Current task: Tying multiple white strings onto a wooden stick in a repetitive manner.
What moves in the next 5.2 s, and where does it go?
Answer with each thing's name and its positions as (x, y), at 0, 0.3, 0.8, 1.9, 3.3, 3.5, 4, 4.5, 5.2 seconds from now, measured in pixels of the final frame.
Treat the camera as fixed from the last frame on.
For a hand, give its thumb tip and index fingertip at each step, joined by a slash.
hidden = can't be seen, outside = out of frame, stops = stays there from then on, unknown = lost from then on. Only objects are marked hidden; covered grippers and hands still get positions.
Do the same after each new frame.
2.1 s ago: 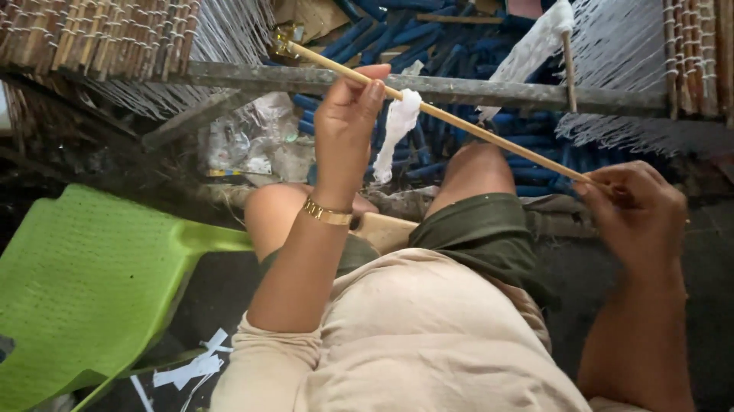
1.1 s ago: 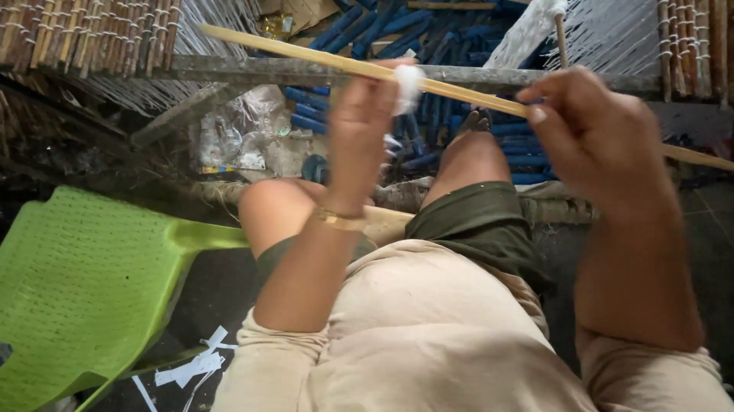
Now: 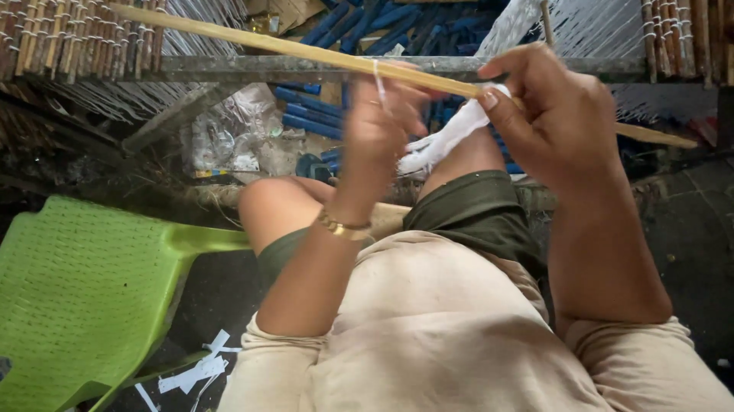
pale yellow flat bamboo stick: (404, 74) (402, 78) (410, 77) (394, 62) (400, 43) (399, 43) (476, 61) (485, 54) (515, 8)
small bundle of white string loops: (456, 130) (455, 130) (461, 135) (463, 133) (480, 114) (485, 106) (477, 108) (495, 118) (534, 100)
left hand: (408, 104)/(407, 82) (441, 115)/(455, 106) (397, 94)/(411, 95) (457, 108)/(462, 109) (406, 64)/(416, 98) (396, 60)/(407, 96) (282, 49)/(294, 29) (303, 44)/(303, 11) (382, 80)/(389, 50)
right hand: (486, 93)/(487, 76) (487, 97)/(487, 88) (489, 99)/(501, 91) (484, 86)/(498, 90) (497, 73)/(491, 67) (494, 77)/(492, 69) (525, 81)/(537, 70) (541, 68)/(556, 65) (590, 32)/(610, 21)

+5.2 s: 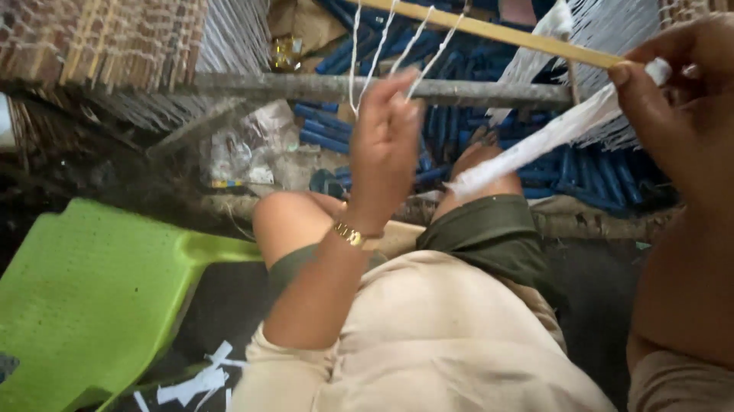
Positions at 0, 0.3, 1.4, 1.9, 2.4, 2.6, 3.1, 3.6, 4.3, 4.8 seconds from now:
pale yellow flat bamboo stick: (539, 42) (540, 59) (377, 67) (347, 68) (335, 67) (336, 54) (337, 50) (339, 51) (339, 53) (326, 52)
small bundle of white string loops: (556, 130) (553, 132) (511, 151) (506, 155) (512, 147) (509, 139) (506, 140) (505, 146) (506, 145) (504, 155)
left hand: (408, 106)/(414, 78) (441, 83)/(451, 33) (514, 152)/(506, 134) (475, 126)/(490, 121) (498, 138)/(508, 134) (515, 158)/(491, 130) (523, 158)/(494, 131) (471, 110)/(477, 88) (453, 118)/(466, 117) (444, 102)/(456, 128)
right hand: (614, 68)/(635, 59) (606, 78)/(624, 76) (550, 114)/(531, 105) (531, 123)/(540, 117) (533, 119)/(530, 118) (546, 106)/(539, 115) (533, 108)/(541, 109) (535, 112)/(544, 109) (544, 110)/(546, 107) (546, 118)/(517, 96)

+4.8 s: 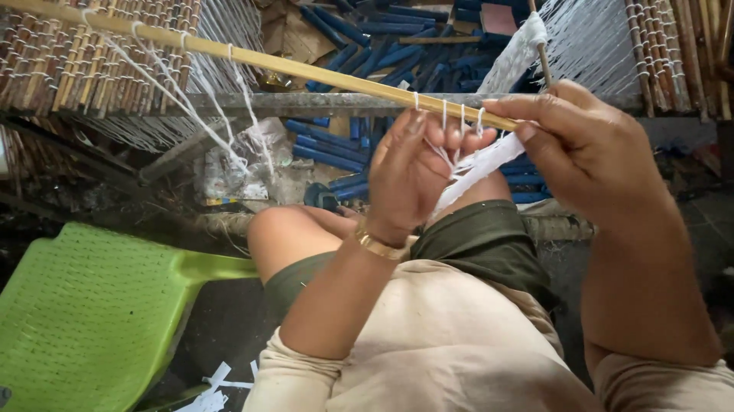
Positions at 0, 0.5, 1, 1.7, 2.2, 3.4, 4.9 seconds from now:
pale yellow flat bamboo stick: (310, 72) (350, 74) (388, 42) (321, 79) (293, 71) (292, 73) (307, 57)
small bundle of white string loops: (484, 162) (487, 162) (517, 145) (494, 158) (487, 163) (476, 169) (485, 153)
left hand: (424, 115)/(436, 138) (299, 102)/(318, 88) (319, 126)/(346, 158) (467, 119)/(489, 109) (443, 126)/(461, 130) (453, 133)/(464, 125) (335, 98)/(344, 85)
right hand: (522, 126)/(493, 107) (534, 127)/(530, 115) (576, 85)/(586, 69) (534, 136)/(523, 121) (527, 124)/(525, 120) (516, 131)/(499, 108) (526, 114)/(529, 104)

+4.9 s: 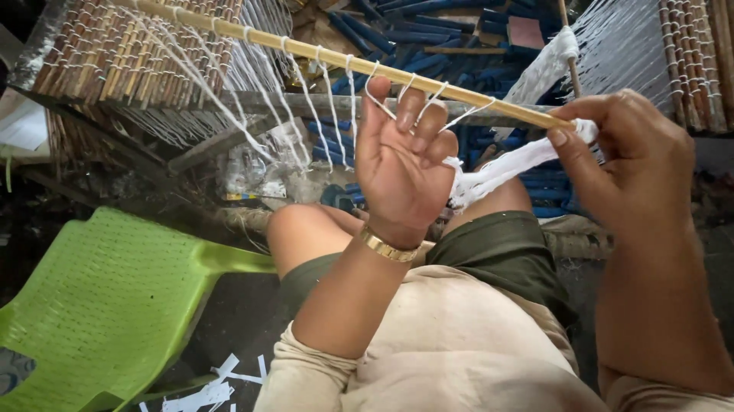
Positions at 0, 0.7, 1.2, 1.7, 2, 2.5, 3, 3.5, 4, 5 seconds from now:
pale yellow flat bamboo stick: (344, 62) (397, 40) (449, 9) (362, 54) (342, 41) (317, 37) (294, 31) (286, 64) (205, 82) (269, 58)
small bundle of white string loops: (514, 162) (552, 153) (579, 147) (556, 152) (537, 165) (526, 166) (532, 157) (513, 176) (489, 238) (499, 255)
left hand: (370, 102)/(382, 89) (457, 168)/(462, 181) (419, 212)/(419, 218) (487, 109)/(500, 77) (459, 103)/(480, 66) (493, 113)/(499, 115) (525, 134)/(532, 134) (517, 139)/(523, 108) (342, 96)/(357, 89) (471, 145)/(474, 149)
right hand: (557, 127)/(560, 117) (587, 93)/(591, 83) (630, 65)/(640, 48) (566, 112)/(566, 114) (581, 108)/(564, 108) (574, 115)/(563, 111) (569, 117)/(555, 111) (560, 134)/(546, 130) (559, 266)/(551, 252) (551, 155)/(527, 122)

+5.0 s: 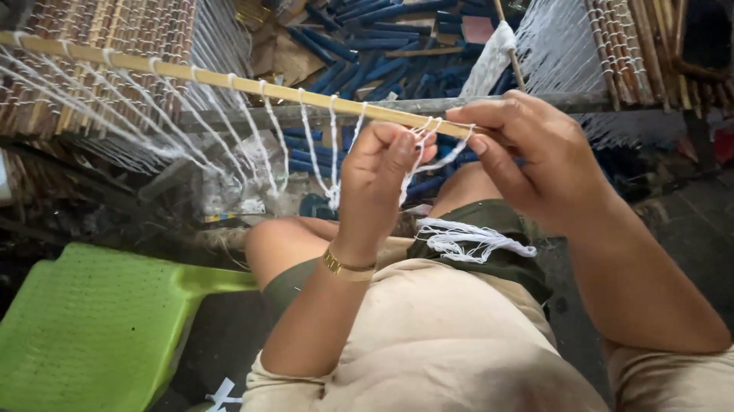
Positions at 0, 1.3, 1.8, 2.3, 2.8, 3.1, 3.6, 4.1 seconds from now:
pale yellow flat bamboo stick: (212, 78) hidden outside (168, 32) (212, 41) stops
small bundle of white string loops: (473, 239) (473, 239) (473, 239) (473, 239) (473, 239) (473, 239) (471, 243) (464, 253)
left hand: (408, 140)/(414, 143) (358, 225)/(368, 234) (357, 225)/(365, 236) (354, 226)/(361, 236) (362, 236)/(364, 238) (403, 219)/(406, 226) (528, 250)/(517, 216) (524, 252)/(513, 226)

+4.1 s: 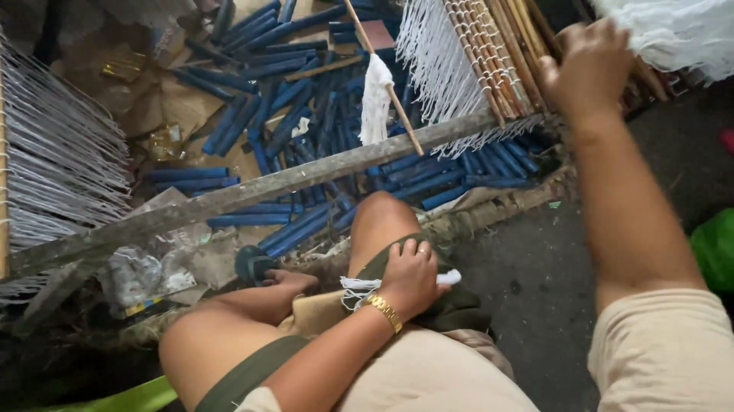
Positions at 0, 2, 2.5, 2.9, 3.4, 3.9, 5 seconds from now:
small bundle of white string loops: (399, 285) (184, 242) (216, 254) (289, 254) (361, 230) (353, 213) (372, 229)
thin dark brown wooden stick: hidden (411, 191) (424, 203) (285, 218) (271, 262) (230, 267) (209, 258)
left hand: (448, 286)/(431, 259) (108, 316)/(89, 281) (119, 307)/(86, 285) (163, 297)/(165, 274) (144, 294)/(163, 262) (288, 289)/(306, 264) (306, 297)/(314, 282)
right hand: (541, 60)/(569, 39) (551, 209)/(551, 209) (556, 209)/(551, 220) (452, 220)/(447, 214) (339, 252)/(329, 234) (335, 257)/(330, 240) (332, 261)/(358, 254)

